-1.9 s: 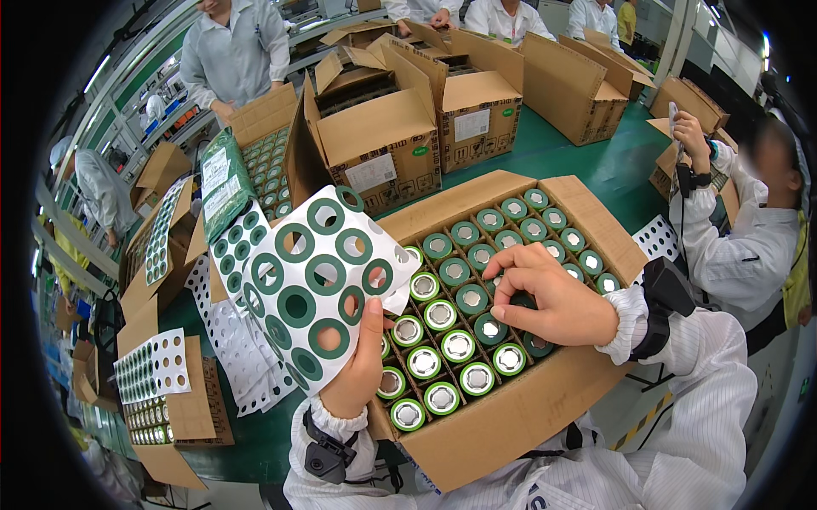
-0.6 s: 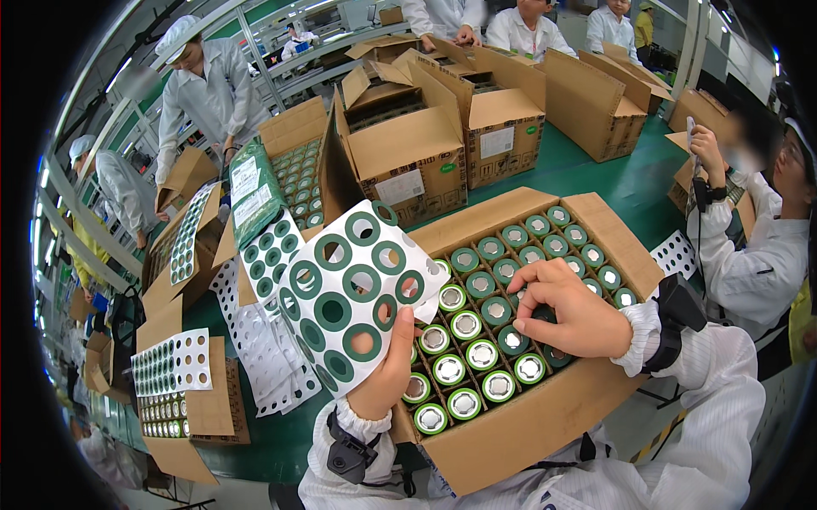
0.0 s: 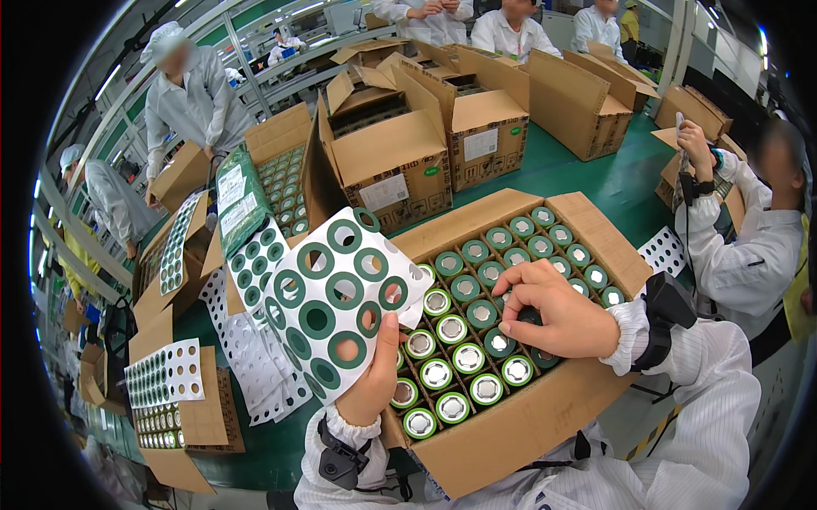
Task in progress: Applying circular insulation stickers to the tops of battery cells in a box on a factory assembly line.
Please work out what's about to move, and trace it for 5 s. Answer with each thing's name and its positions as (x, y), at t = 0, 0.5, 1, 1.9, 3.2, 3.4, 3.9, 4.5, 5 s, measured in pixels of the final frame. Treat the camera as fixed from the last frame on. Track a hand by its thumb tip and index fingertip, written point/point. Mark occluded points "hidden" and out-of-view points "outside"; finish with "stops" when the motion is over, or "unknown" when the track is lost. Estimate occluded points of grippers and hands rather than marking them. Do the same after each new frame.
white sheet of green ring stickers: (340, 298) (340, 297) (340, 298) (343, 296) (346, 304) (345, 302) (350, 297) (357, 298) (362, 298)
green ring sticker: (366, 219) (367, 219) (367, 219) (368, 219) (375, 223) (376, 220) (385, 220) (401, 229) (406, 232)
right hand: (511, 330)/(519, 325) (511, 330)/(520, 325) (510, 330)/(519, 325) (486, 403)/(513, 343) (510, 382)/(510, 342) (499, 317)/(495, 284) (420, 235)/(417, 226) (416, 219)/(417, 218) (413, 220)/(412, 219)

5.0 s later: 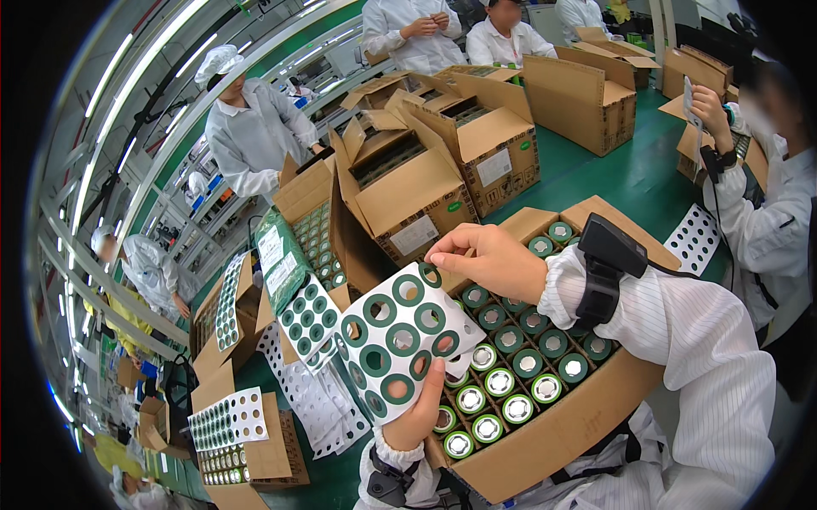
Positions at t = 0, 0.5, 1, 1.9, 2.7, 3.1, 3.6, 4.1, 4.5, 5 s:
white sheet of green ring stickers: (398, 339) (391, 338) (389, 338) (387, 337) (395, 338) (410, 329) (392, 339) (385, 331) (380, 325) (392, 315)
green ring sticker: (430, 274) (425, 268) (423, 271) (418, 279) (430, 274) (473, 307) (547, 340) hidden hidden hidden
left hand: (438, 364)/(436, 343) (426, 361)/(426, 347) (423, 361)/(423, 353) (423, 359)/(424, 346) (440, 348)/(435, 336) (460, 334)/(449, 315) (441, 355)/(435, 339) unknown
right hand: (434, 262)/(435, 260) (437, 258)/(443, 257) (439, 262)/(445, 258) (438, 279)/(444, 270) (453, 270)/(451, 263) (494, 301)/(496, 293) (562, 335)/(566, 334) (538, 360)/(548, 356) (537, 356)/(551, 355) (541, 363)/(551, 357)

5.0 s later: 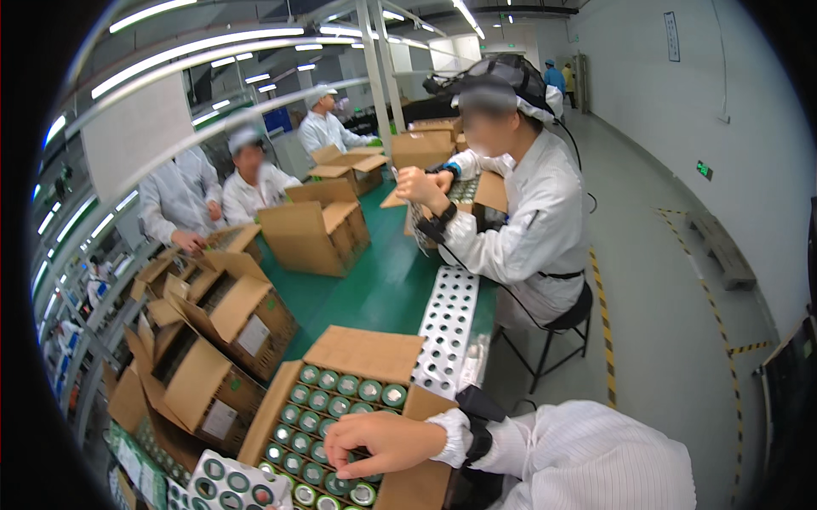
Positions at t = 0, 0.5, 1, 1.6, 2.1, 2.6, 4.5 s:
white sheet of green ring stickers: (234, 488) (232, 479) (231, 480) (238, 500) (250, 504) (263, 498) (266, 500)
green ring sticker: hidden hidden hidden (337, 474) (353, 462) (369, 439) hidden
left hand: (272, 481)/(267, 473) (270, 478)/(266, 469) (271, 481)/(266, 473) (276, 500)/(269, 490) (292, 509)/(279, 499) (297, 495)/(284, 479) (298, 500)/(281, 487)
right hand: (346, 477)/(354, 469) (342, 468)/(352, 464) (340, 468)/(340, 459) (346, 465)/(342, 455) (364, 460)/(359, 448) (377, 428)/(374, 417) unknown

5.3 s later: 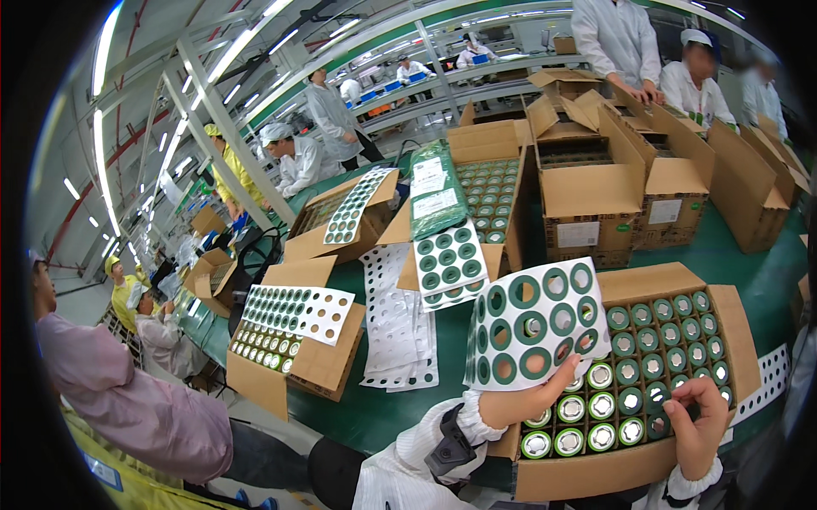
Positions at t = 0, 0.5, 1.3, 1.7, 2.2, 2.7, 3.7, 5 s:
green ring sticker: (656, 399) (650, 390) (649, 395) (653, 389) (627, 421) (624, 428) stops
left hand: (571, 369)/(571, 353) (558, 357)/(561, 338) stops
right hand: (671, 403)/(680, 396) (660, 398)/(668, 387) (656, 405)/(665, 395) (664, 397)/(667, 393) (645, 414)/(650, 414) (642, 422)/(650, 423) (642, 422)/(650, 423) (637, 432)/(645, 428)

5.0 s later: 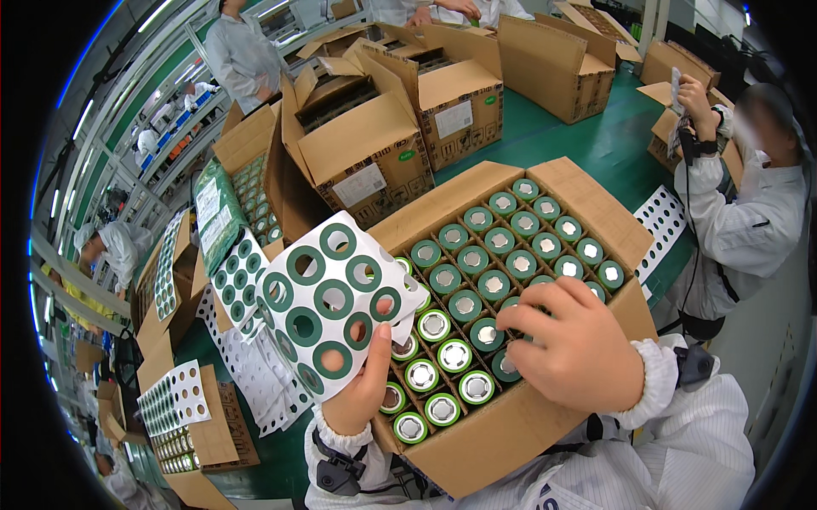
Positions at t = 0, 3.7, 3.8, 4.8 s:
left hand: (382, 333)/(374, 309) (381, 331)/(376, 312) (381, 332)/(376, 312) (395, 328)/(389, 313)

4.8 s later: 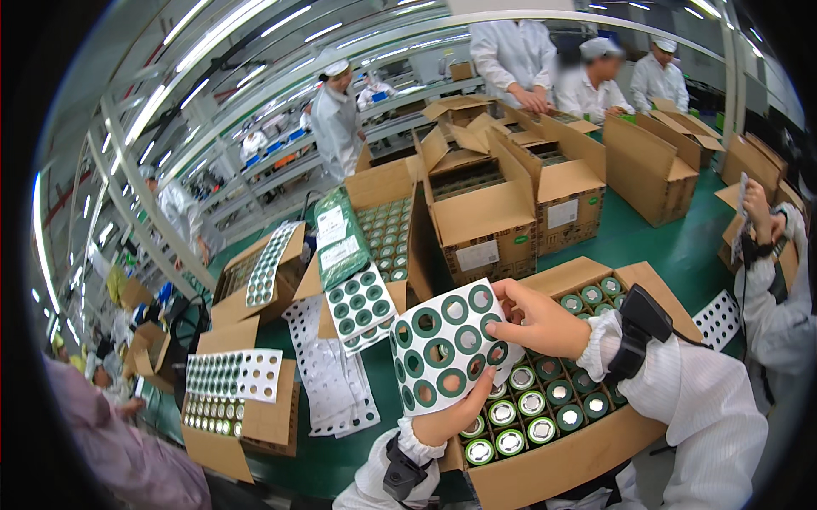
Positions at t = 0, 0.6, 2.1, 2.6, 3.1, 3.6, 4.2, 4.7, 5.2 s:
white sheet of green ring stickers: (452, 347) (461, 326) (461, 341) (426, 347) (426, 341) (428, 347) (432, 347) (425, 348) (424, 342)
left hand: (489, 373)/(487, 361) (477, 372)/(473, 354) (502, 368)/(494, 349) (458, 374)/(449, 357) (465, 368)/(459, 344) (460, 377)/(455, 349) (450, 382)/(446, 350) (432, 389)/(431, 355) (445, 378)/(424, 341)
right hand: (489, 331)/(485, 300) (506, 310)/(497, 287) (527, 305)/(523, 290) (490, 348)/(473, 324) (483, 350)/(461, 317) (484, 354)/(466, 318) (486, 356)/(459, 313) (489, 351)/(461, 314) (499, 346)/(470, 317)

